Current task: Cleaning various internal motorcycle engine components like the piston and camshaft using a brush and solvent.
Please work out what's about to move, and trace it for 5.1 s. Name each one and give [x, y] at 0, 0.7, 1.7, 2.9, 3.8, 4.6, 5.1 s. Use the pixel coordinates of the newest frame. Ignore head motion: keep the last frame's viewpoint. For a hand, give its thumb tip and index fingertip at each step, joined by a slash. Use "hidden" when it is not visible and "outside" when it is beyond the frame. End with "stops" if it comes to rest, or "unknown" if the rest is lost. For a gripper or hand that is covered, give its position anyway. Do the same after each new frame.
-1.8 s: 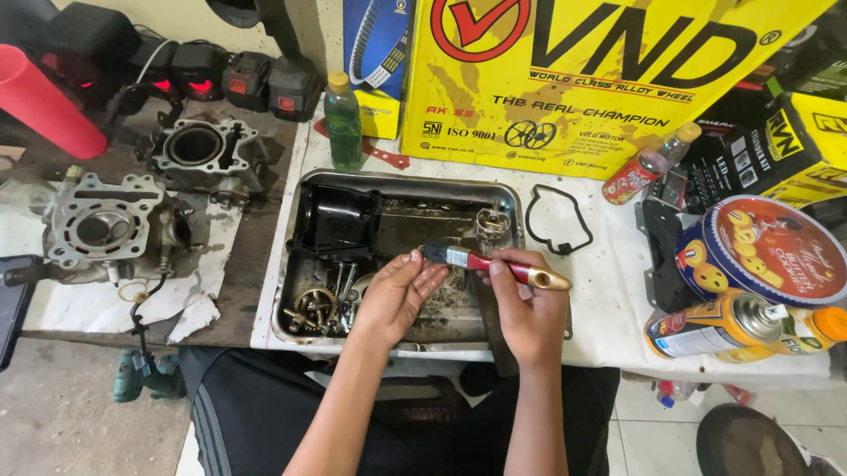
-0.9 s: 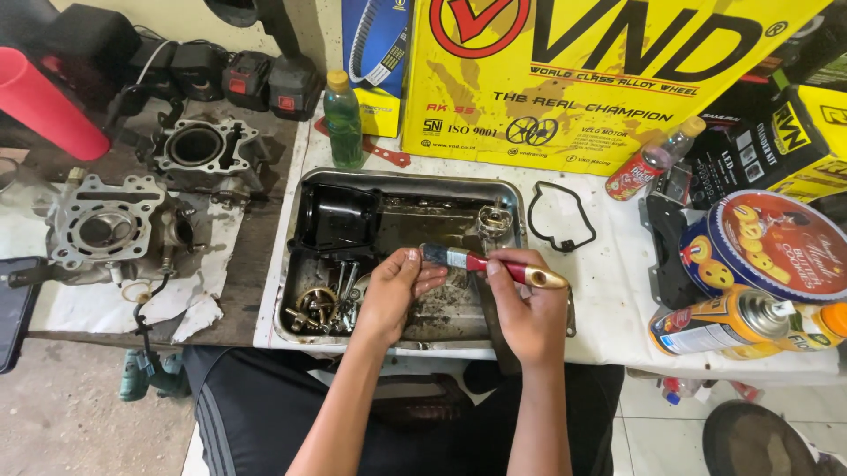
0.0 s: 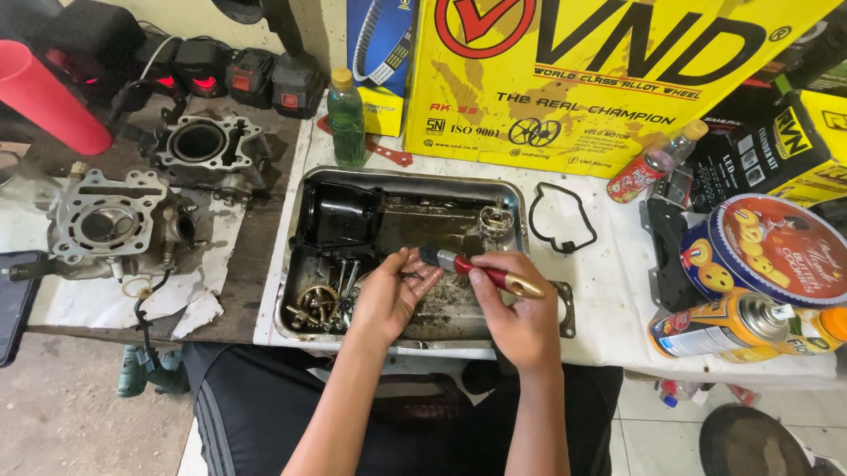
red-handled paintbrush: [479, 270] [477, 268] [471, 273] [516, 265] [538, 259] [541, 260] [481, 252]
small metal nut: hidden hidden hidden [426, 247] hidden [431, 229] [404, 239]
left hand: [402, 246]/[419, 248] [402, 247]/[421, 244] [406, 239]/[429, 242] [348, 299]/[348, 296] [422, 247]/[428, 237] [421, 230]/[430, 228] [396, 239]/[399, 239]
right hand: [469, 271]/[467, 265] [469, 268]/[467, 260] [461, 274]/[459, 265] [514, 265]/[510, 255] [539, 262]/[540, 249] [537, 260]/[538, 251] [469, 259]/[472, 241]

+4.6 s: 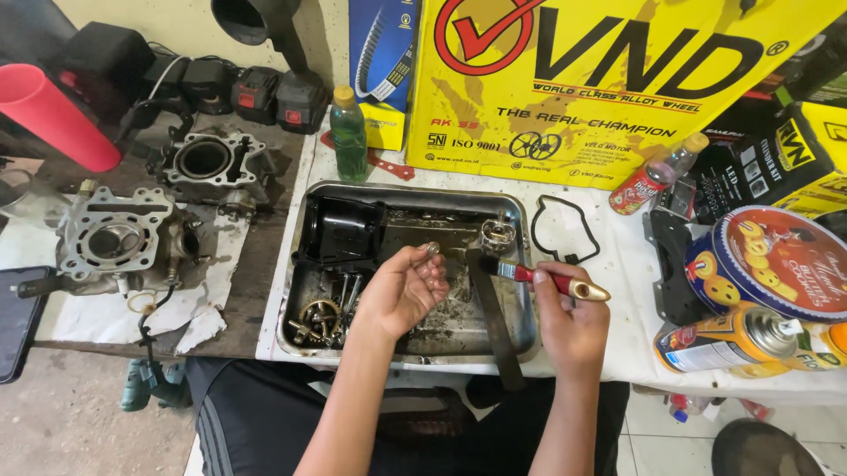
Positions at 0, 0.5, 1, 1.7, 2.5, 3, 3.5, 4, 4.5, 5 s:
red-handled paintbrush: [543, 278] [484, 269] [488, 270] [508, 270] [501, 275] [498, 277] [501, 277] [497, 279] [496, 280] [503, 278]
small metal nut: [434, 247] [407, 257] [408, 267] [420, 266] [421, 266] [421, 268] [424, 270] [418, 268] [418, 269] [403, 274]
left hand: [424, 248]/[433, 246] [400, 256]/[403, 256] [402, 265]/[402, 274] [416, 263]/[408, 273] [417, 266]/[415, 267] [416, 265]/[412, 263] [419, 274]/[420, 261] [415, 278]/[407, 258] [414, 278]/[417, 257] [399, 281]/[403, 256]
right hand: [538, 278]/[539, 269] [471, 277]/[474, 259] [481, 276]/[479, 262] [515, 271]/[509, 263] [508, 278]/[502, 267] [500, 276]/[496, 267] stops

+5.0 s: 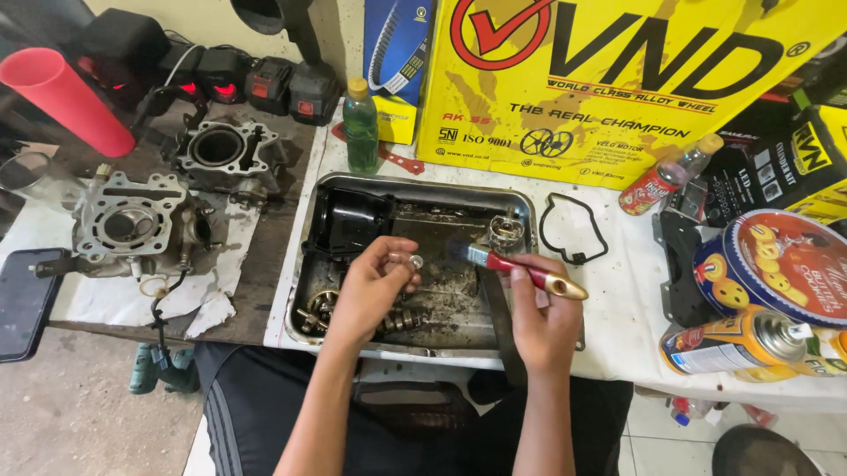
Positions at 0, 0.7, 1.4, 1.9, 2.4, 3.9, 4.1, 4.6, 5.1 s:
red-handled paintbrush: [516, 268] [543, 270] [572, 265] [568, 267] [566, 267] [563, 268] [564, 268] [559, 266] [492, 266]
left hand: [411, 270]/[415, 246] [358, 311]/[360, 309] [436, 218]/[438, 208] [440, 206]/[442, 206] [461, 224]/[465, 215] [448, 227]/[453, 222] [444, 226]/[447, 219] [444, 227]/[448, 221] [427, 240]/[430, 235]
right hand: [513, 267]/[511, 255] [543, 271]/[541, 261] [578, 268]/[577, 258] [572, 266]/[570, 258] [569, 267]/[569, 257] [568, 269]/[566, 257] [567, 269]/[566, 258] [563, 269]/[561, 257] [488, 272]/[485, 255]

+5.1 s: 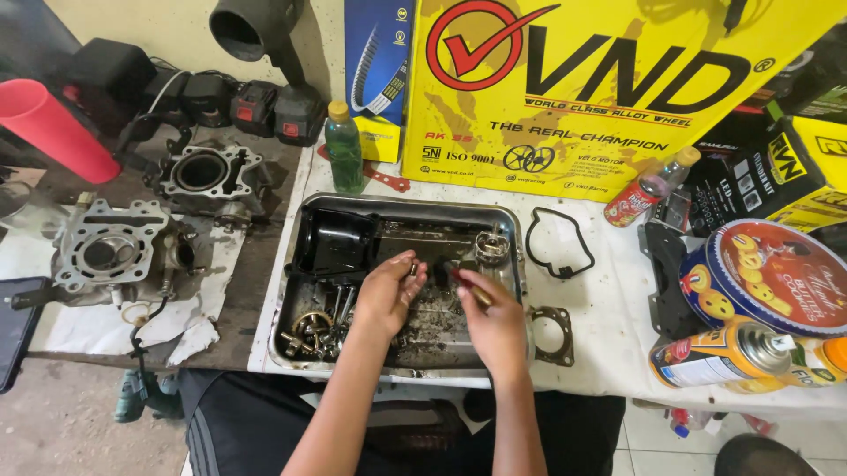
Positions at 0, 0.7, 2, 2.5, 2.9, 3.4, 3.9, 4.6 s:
red-handled paintbrush: [468, 284] [468, 291] [479, 287] [484, 286] [479, 287] [480, 290] [485, 292] [489, 287]
left hand: [406, 259]/[410, 253] [407, 282]/[412, 268] [415, 284]/[414, 270] [404, 275]/[410, 276] [403, 273]/[414, 277] [401, 274]/[417, 275] [402, 275]/[414, 273] [408, 280]/[416, 276]
right hand: [465, 290]/[462, 273] [464, 289]/[467, 283] [481, 285]/[482, 277] [487, 286]/[488, 277] [481, 284]/[483, 276] [482, 288]/[485, 280] [482, 289]/[484, 282] [489, 284]/[491, 277]

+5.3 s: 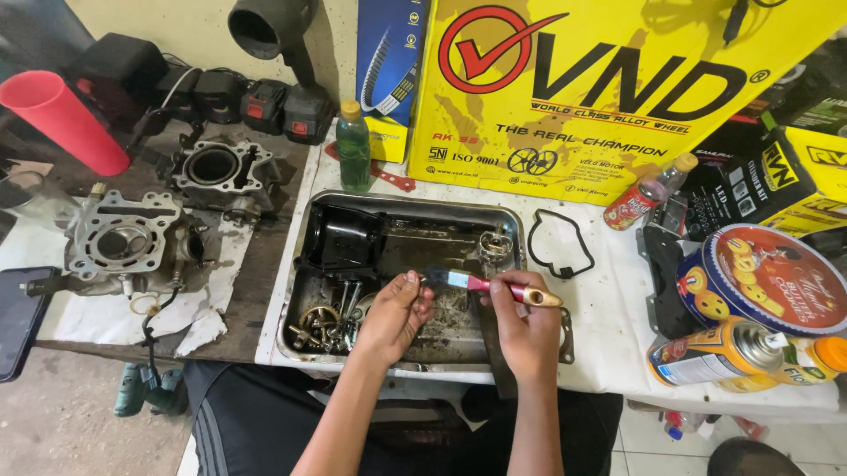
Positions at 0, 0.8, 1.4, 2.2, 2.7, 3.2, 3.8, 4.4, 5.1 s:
red-handled paintbrush: [491, 287] [486, 285] [473, 292] [467, 291] [484, 288] [476, 294] [473, 295] [468, 295] [463, 296]
small metal nut: [421, 278] [422, 276] [405, 288] [404, 286] [412, 282] [411, 291] [409, 290] hidden hidden
left hand: [410, 269]/[419, 279] [415, 276]/[422, 270] [396, 275]/[407, 272] [397, 269]/[401, 277] [396, 270]/[407, 280] [395, 277]/[410, 277] [392, 282]/[408, 280] [393, 281]/[407, 279] [393, 273]/[415, 269]
right hand: [491, 284]/[494, 278] [491, 284]/[493, 278] [471, 292]/[471, 286] [464, 289]/[474, 286] [477, 283]/[486, 280] [470, 291]/[481, 288] [463, 294]/[474, 292] [457, 294]/[467, 291] [458, 304]/[462, 298]

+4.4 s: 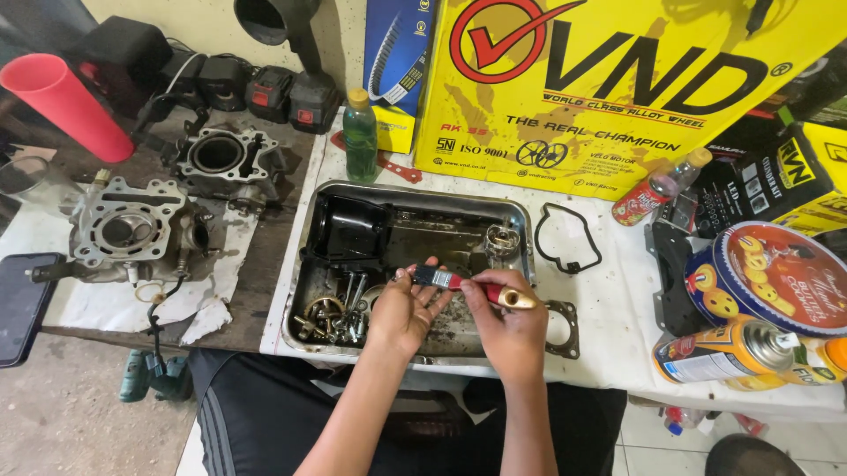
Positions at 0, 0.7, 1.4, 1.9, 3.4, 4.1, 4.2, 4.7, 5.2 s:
red-handled paintbrush: [472, 287] [467, 288] [479, 280] [484, 281] [493, 282] [478, 283] [486, 280] [494, 281] [562, 277]
left hand: [395, 272]/[409, 269] [396, 263]/[418, 260] [399, 258]/[418, 257] [402, 255]/[420, 255] [411, 263]/[425, 258] [404, 262]/[420, 260] [403, 269]/[416, 263] [341, 312]/[347, 315] [403, 283]/[390, 281]
right hand: [461, 285]/[471, 282] [461, 295]/[465, 289] [485, 276]/[488, 273] [489, 279]/[492, 276] [486, 280]/[492, 273] [472, 281]/[478, 275] [482, 278]/[488, 271] [486, 278]/[493, 270] [555, 270]/[559, 269]

